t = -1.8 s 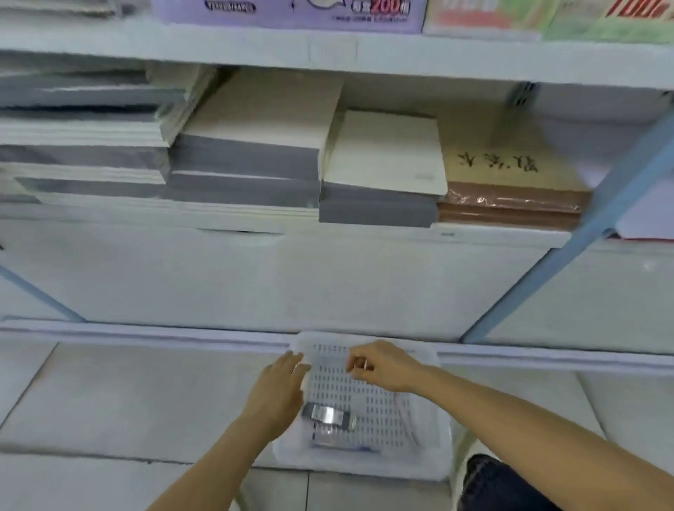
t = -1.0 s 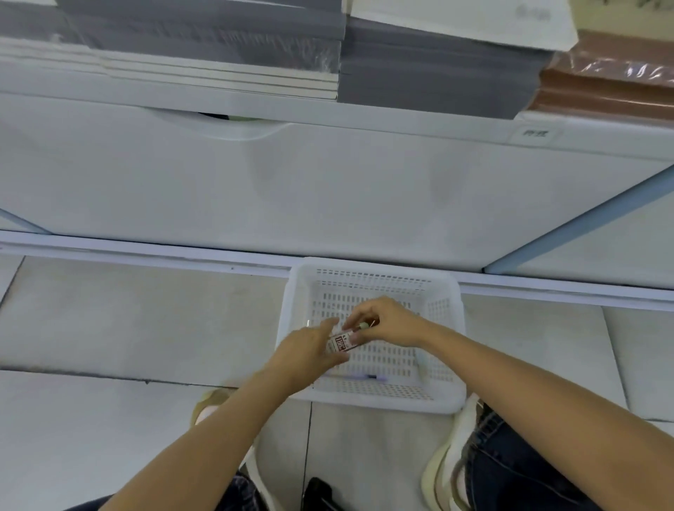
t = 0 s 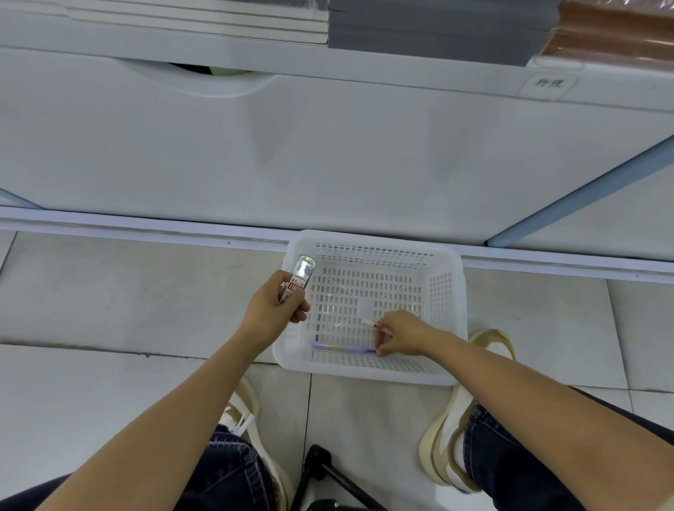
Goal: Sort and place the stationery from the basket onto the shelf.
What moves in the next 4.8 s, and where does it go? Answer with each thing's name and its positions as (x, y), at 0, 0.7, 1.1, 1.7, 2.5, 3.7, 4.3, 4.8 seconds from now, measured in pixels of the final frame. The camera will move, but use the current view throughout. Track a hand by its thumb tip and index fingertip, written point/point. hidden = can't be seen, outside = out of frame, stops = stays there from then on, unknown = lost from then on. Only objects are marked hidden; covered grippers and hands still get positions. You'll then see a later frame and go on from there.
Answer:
green-capped pencil lead case: (298, 278) (323, 248) (291, 152) hidden hidden hidden hidden hidden
pale pink mechanical pencil: (376, 326) (409, 206) (444, 88) hidden hidden hidden hidden hidden
purple mechanical pencil: (345, 349) (330, 285) (345, 116) hidden hidden hidden hidden hidden
left hand: (299, 290)/(301, 286) (335, 255)/(336, 265) (349, 129)/(356, 158) unknown
right hand: (377, 352)/(378, 348) (367, 235)/(367, 236) outside/(393, 64) unknown

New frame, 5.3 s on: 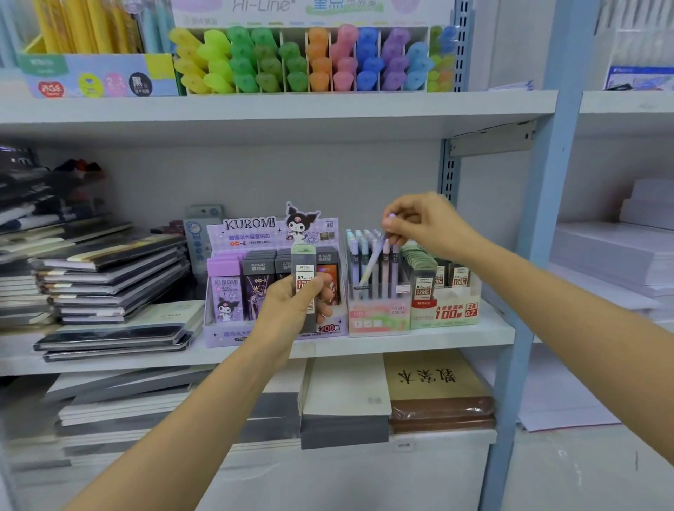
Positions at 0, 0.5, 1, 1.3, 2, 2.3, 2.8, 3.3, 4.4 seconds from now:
green-capped pencil lead case: (303, 276) (310, 279) (308, 280) (312, 279) (339, 258) (385, 234) (462, 255) (447, 281) (448, 282)
purple mechanical pencil: (375, 254) (360, 265) (356, 272) (356, 275) (360, 267) stops
left hand: (322, 276)/(331, 279) (325, 282)/(335, 279) (324, 282)/(333, 282) (327, 281)/(333, 279) (299, 311)/(300, 295) (338, 331)/(342, 290) (415, 327)/(424, 272) (413, 325)/(419, 273) (435, 289)/(431, 247)
right hand: (384, 224)/(382, 226) (357, 240)/(357, 232) (357, 245)/(351, 243) (350, 244)/(357, 243) (344, 224)/(337, 221) (398, 194)/(391, 196) (467, 222)/(459, 222) (442, 259)/(436, 251) (439, 297)/(437, 300)

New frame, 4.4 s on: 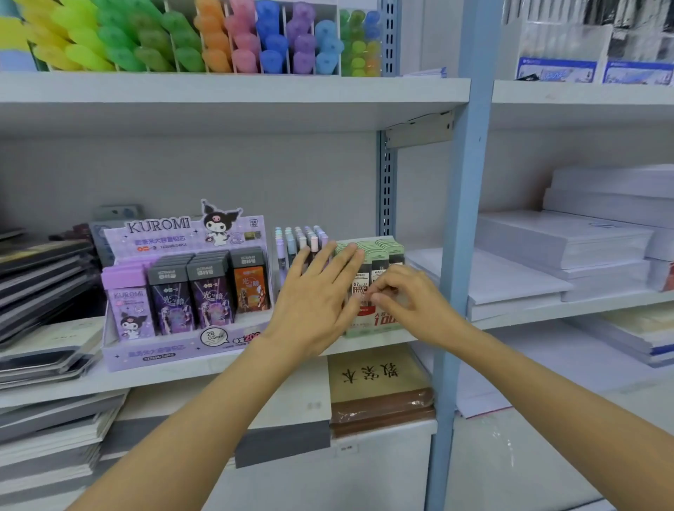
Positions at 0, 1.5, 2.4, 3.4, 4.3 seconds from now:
left hand: (361, 287)/(358, 243) (324, 311)/(321, 271) (351, 292)/(339, 245) (280, 243)/(283, 227) (205, 267)/(197, 237)
right hand: (369, 294)/(367, 298) (362, 310)/(368, 253) (384, 244)/(382, 227) (301, 242)/(294, 220) (273, 240)/(264, 217)

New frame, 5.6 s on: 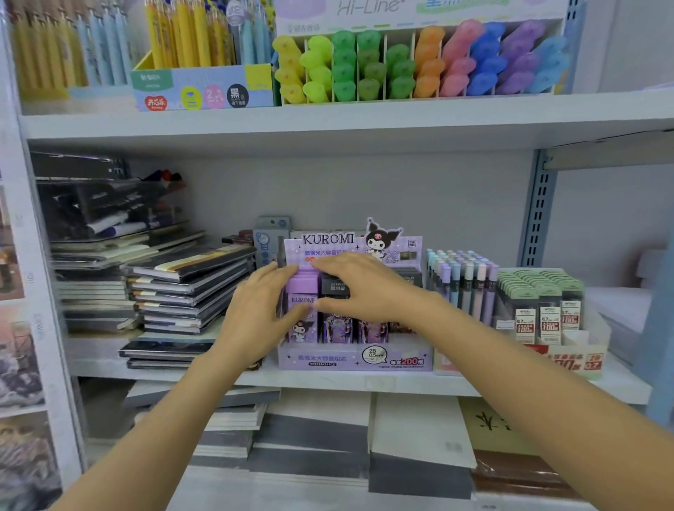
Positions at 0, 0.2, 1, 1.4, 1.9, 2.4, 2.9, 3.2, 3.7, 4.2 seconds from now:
left hand: (310, 301)/(295, 262) (310, 299)/(300, 262) (358, 307)/(349, 258) (369, 349)/(363, 298) (399, 368)/(395, 353) (466, 362)/(464, 313) (539, 339)/(522, 289) (542, 336)/(523, 285) (539, 336)/(514, 279) (490, 346)/(474, 296)
right hand: (309, 300)/(310, 258) (313, 294)/(311, 264) (365, 305)/(362, 261) (393, 327)/(386, 271) (458, 356)/(452, 313) (547, 354)/(557, 323) (574, 329)/(573, 297) (578, 305)/(578, 272) (573, 287)/(567, 254) (508, 309)/(497, 275)

